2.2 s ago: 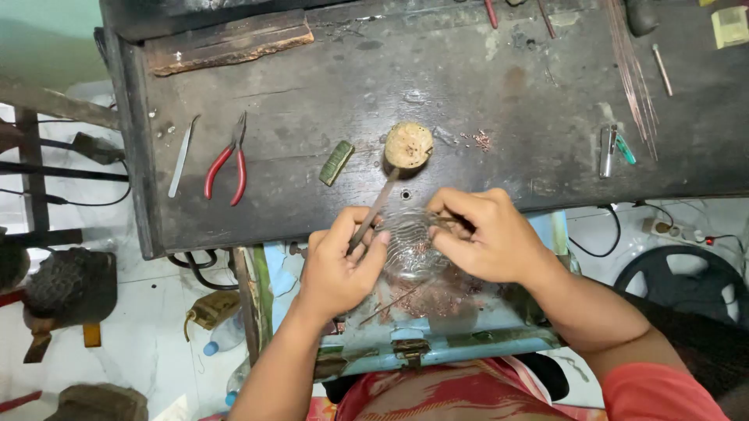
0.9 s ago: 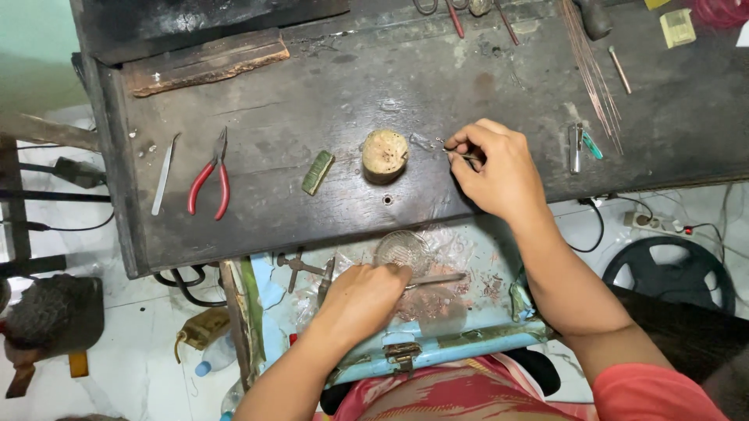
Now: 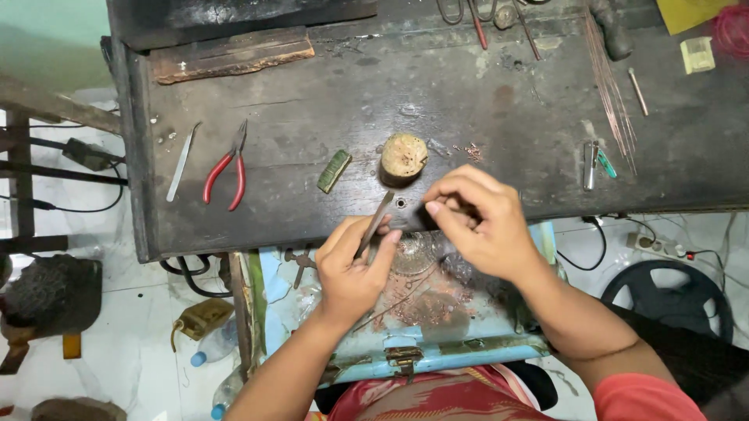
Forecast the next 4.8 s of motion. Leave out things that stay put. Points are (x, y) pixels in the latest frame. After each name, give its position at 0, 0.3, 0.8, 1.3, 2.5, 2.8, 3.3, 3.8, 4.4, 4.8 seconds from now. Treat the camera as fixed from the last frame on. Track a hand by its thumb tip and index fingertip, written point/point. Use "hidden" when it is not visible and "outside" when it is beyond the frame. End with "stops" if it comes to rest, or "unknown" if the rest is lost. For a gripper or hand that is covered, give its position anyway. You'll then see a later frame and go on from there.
flat metal hand file: (372, 227) (378, 235) (352, 222) (353, 211) (389, 208) (394, 191) (398, 178) (398, 173) (400, 167) (399, 167)
thin metal holding rod: (451, 208) (424, 232) (416, 235) (419, 238) (431, 184) stops
left hand: (396, 232)/(392, 222) (391, 229)/(392, 229) (380, 228)/(381, 230) (385, 234)/(392, 234) (374, 247)/(380, 212) (377, 230)/(389, 200) (383, 213)/(395, 183) (383, 213)/(396, 180) (385, 204)/(399, 172) (384, 204)/(398, 173)
right hand: (433, 204)/(428, 203) (403, 228)/(398, 227) (400, 233)/(401, 229) (400, 234)/(403, 233) (415, 178)/(409, 174) stops

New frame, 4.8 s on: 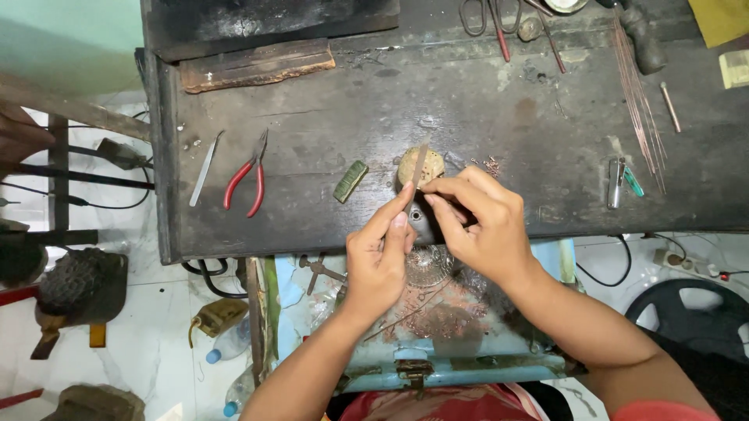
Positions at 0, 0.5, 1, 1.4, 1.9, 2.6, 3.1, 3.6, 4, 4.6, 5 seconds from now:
flat metal hand file: (414, 180) (414, 188) (416, 184) (417, 178) (409, 197) (408, 199) (404, 207) (409, 200) (419, 188) (422, 172) (401, 198)
left hand: (398, 216)/(413, 186) (396, 230)/(411, 203) (401, 217)/(417, 189) (403, 210)/(420, 181) (394, 240)/(400, 208) (391, 243)/(397, 209) (389, 250)/(396, 219) (397, 243)/(404, 215) (406, 233)/(413, 205) (407, 214)/(419, 187) (381, 226)/(398, 197)

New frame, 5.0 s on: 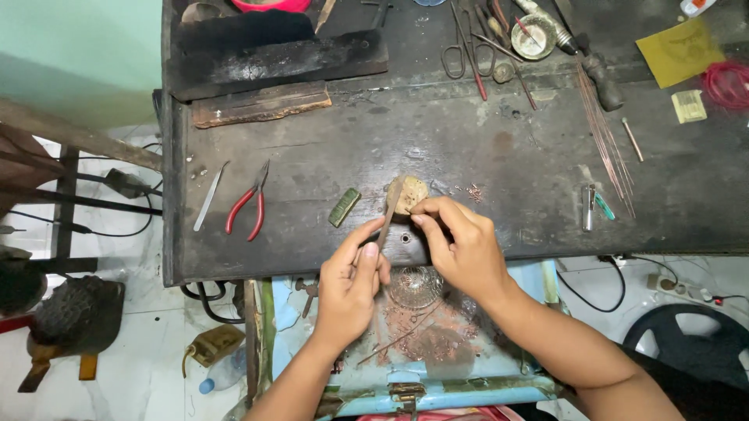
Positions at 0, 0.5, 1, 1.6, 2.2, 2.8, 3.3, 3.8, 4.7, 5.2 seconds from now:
flat metal hand file: (387, 220) (390, 236) (391, 236) (390, 217) (378, 212) (423, 257) (418, 252) (386, 232) (360, 224) (360, 226)
thin metal holding rod: (431, 219) (430, 218) (429, 218) (429, 218) (424, 248) (521, 182) (502, 198) (505, 192) (416, 266) (415, 266)
left hand: (369, 246)/(385, 219) (373, 266)/(384, 240) (375, 268)/(384, 241) (375, 242)/(387, 215) (400, 250)/(401, 235) (413, 292)/(426, 285) (407, 289)/(423, 275) (400, 275)/(407, 266) (392, 266)/(390, 260) (390, 265)/(392, 263)
right hand: (420, 214)/(414, 216) (415, 217)/(412, 211) (413, 216)/(410, 212) (415, 210)/(410, 210) (414, 245)/(413, 244) (510, 178)/(505, 177) (493, 199)/(484, 193) (492, 191)/(487, 190) (403, 262)/(399, 264) (404, 264)/(402, 265)

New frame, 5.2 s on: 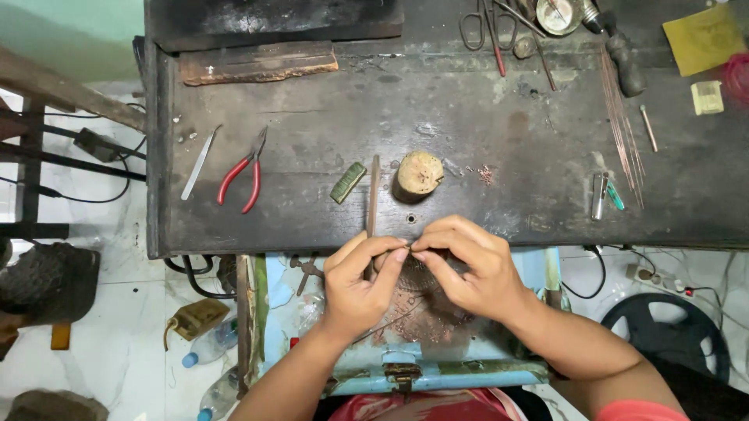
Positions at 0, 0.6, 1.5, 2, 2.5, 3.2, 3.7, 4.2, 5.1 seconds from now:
flat metal hand file: (372, 205) (377, 202) (402, 214) (398, 227) (400, 226) (404, 220) (413, 191) (405, 206) (412, 194)
thin metal holding rod: (431, 250) (430, 249) (449, 202) (451, 201) (448, 201) (446, 198) (447, 199) (452, 202) (456, 206)
left hand: (403, 247)/(406, 246) (400, 247)/(404, 246) (390, 252)/(393, 221) (381, 261)/(389, 231) (384, 262)/(389, 231) (392, 261)/(395, 231) (402, 228)/(408, 200) (390, 247)/(397, 218) (393, 228)/(408, 202)
right hand: (419, 247)/(416, 249) (418, 246)/(416, 245) (434, 200)/(431, 195) (437, 198)/(428, 191) (433, 199)/(427, 192) (432, 198)/(427, 189) (435, 197)/(427, 190) (433, 196)/(434, 195) (433, 195)/(436, 195)

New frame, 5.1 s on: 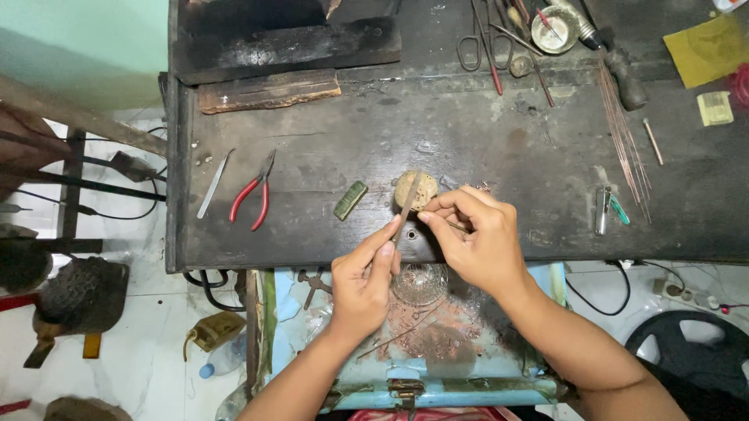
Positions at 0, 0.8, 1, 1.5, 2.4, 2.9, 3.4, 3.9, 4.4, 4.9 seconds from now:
flat metal hand file: (405, 212) (406, 212) (407, 210) (409, 199) (407, 221) (409, 216) (418, 205) (411, 191) (401, 222) (395, 195)
left hand: (388, 244)/(401, 219) (390, 245)/(402, 222) (391, 242)/(404, 220) (396, 225)/(410, 203) (391, 257)/(396, 232) (397, 253)/(404, 229) (407, 242)/(419, 219) (399, 224)/(411, 200) (386, 258)/(391, 234) (388, 234)/(389, 205)

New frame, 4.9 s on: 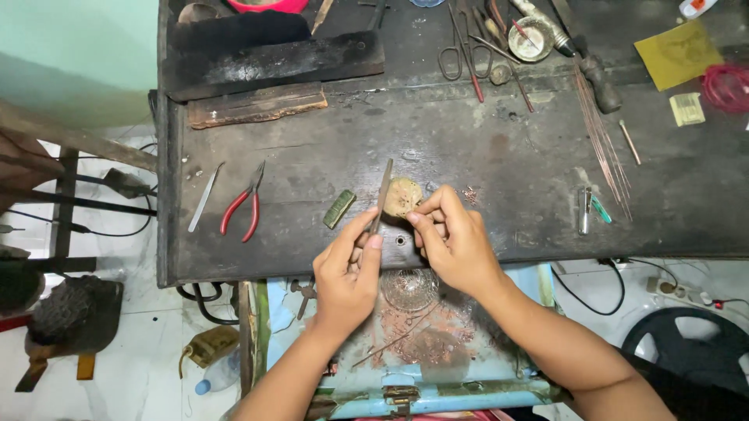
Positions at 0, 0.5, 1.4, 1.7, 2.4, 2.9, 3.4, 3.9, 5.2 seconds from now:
flat metal hand file: (380, 202) (399, 236) (412, 241) (404, 240) (372, 232) (377, 232) (380, 235) (388, 244) (397, 216)
thin metal holding rod: (432, 220) (422, 260) (499, 208) (499, 207) (422, 268) (421, 266) (425, 220) stops
left hand: (375, 241)/(375, 212) (398, 274)/(405, 271) (401, 281)/(413, 264) (397, 280)/(407, 264) (393, 266)/(394, 262) (392, 265)/(399, 259) (369, 267)/(371, 234) (372, 277)/(381, 252) (385, 248)/(394, 223)
right hand: (414, 217)/(423, 219) (431, 254)/(421, 253) (493, 209)/(482, 205) (493, 208)/(482, 205) (408, 266)/(402, 265) (407, 261)/(401, 260) (410, 217)/(409, 214) stops

